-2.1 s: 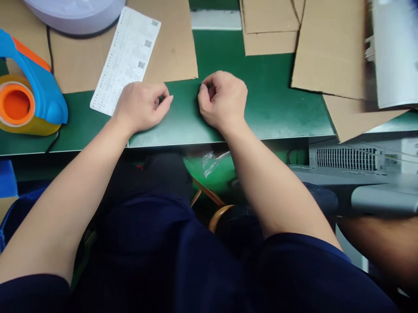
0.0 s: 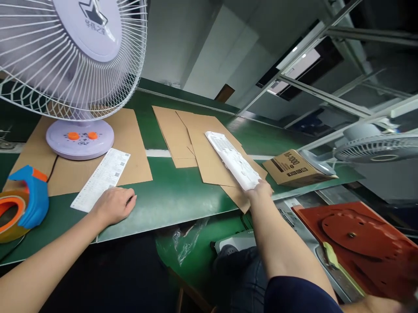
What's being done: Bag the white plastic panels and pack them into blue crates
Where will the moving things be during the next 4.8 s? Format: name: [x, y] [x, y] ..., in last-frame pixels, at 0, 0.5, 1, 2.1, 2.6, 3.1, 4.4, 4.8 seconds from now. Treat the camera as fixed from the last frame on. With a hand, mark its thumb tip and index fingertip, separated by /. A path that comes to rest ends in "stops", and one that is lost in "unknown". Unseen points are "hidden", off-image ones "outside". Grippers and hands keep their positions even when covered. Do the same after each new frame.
white plastic vented panel: hidden [226, 150] hidden [182, 182] stops
clear plastic bag: hidden hidden hidden hidden [121, 200] [133, 229] [108, 255] [129, 266]
left hand: [134, 196]/[129, 203] [133, 194]/[127, 202] [130, 192]/[125, 201] [153, 193]/[154, 184] [94, 203]/[100, 200] [94, 207]/[97, 208] [62, 261]/[70, 261] [125, 280]/[124, 289]

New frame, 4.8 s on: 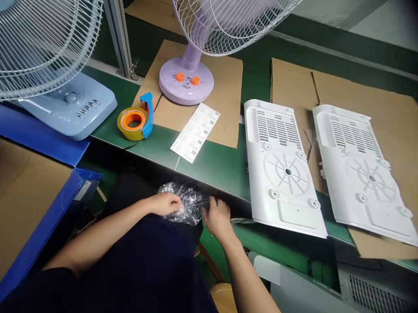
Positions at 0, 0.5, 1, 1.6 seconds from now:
clear plastic bag: [183, 203] [190, 207] [202, 210] [168, 195]
left hand: [182, 207]/[179, 212] [177, 202]/[185, 200] [190, 210]/[194, 204] [148, 184]/[146, 184]
right hand: [206, 207]/[208, 196] [193, 227]/[188, 219] [218, 229]/[211, 222] [315, 232]/[296, 219]

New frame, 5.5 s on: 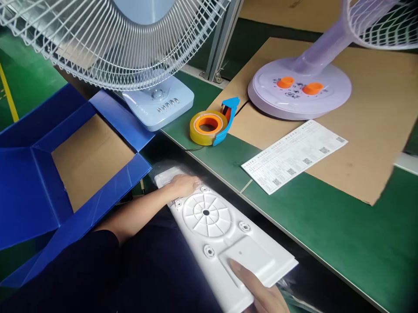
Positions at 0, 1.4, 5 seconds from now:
white plastic vented panel: [214, 228] hidden [68, 146]
clear plastic bag: [171, 177] hidden [68, 146]
left hand: [201, 183]/[199, 185] [255, 268]/[273, 252] [20, 148]/[21, 151]

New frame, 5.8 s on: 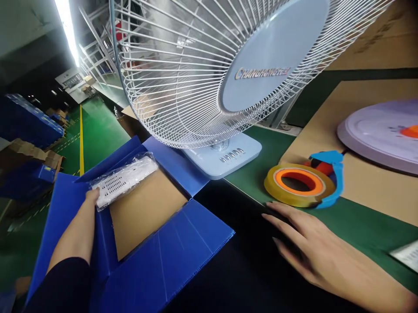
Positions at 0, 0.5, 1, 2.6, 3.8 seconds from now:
white plastic vented panel: [124, 180] [150, 182] [191, 184] stops
clear plastic bag: [124, 180] [150, 182] [191, 184] stops
right hand: [278, 239]/[262, 216] [278, 238]/[261, 218] [287, 241]/[268, 222] unknown

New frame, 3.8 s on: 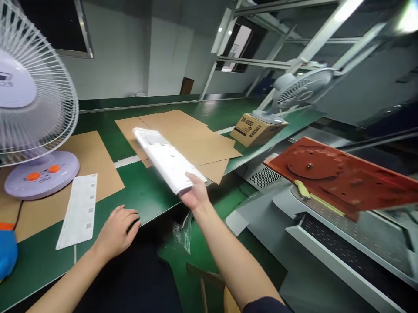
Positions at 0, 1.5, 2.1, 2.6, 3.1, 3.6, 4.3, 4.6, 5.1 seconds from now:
clear plastic bag: hidden [147, 218] [132, 270] [125, 277] [140, 266] [110, 270] [118, 271] [118, 263] [110, 275]
left hand: [137, 222]/[140, 218] [129, 220]/[137, 217] [124, 251]/[127, 259] [89, 268]/[93, 265] [124, 298]/[130, 292] [73, 291]/[75, 293] outside/[100, 297] [67, 308]/[70, 296] [108, 267]/[114, 280]
right hand: [183, 172]/[180, 163] [174, 188]/[171, 185] [131, 255]/[133, 256] [129, 252]/[134, 257] [150, 230]/[154, 234] [148, 239]/[151, 238] [143, 239]/[148, 237] [136, 250]/[140, 249] [113, 291]/[117, 283]

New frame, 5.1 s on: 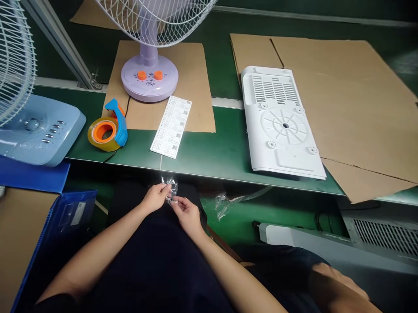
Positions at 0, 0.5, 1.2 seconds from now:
left hand: [171, 185]/[170, 194] [174, 198]/[165, 205] [142, 192]/[150, 192]
right hand: [172, 201]/[172, 197] [177, 200]/[172, 193] [291, 174]/[288, 171]

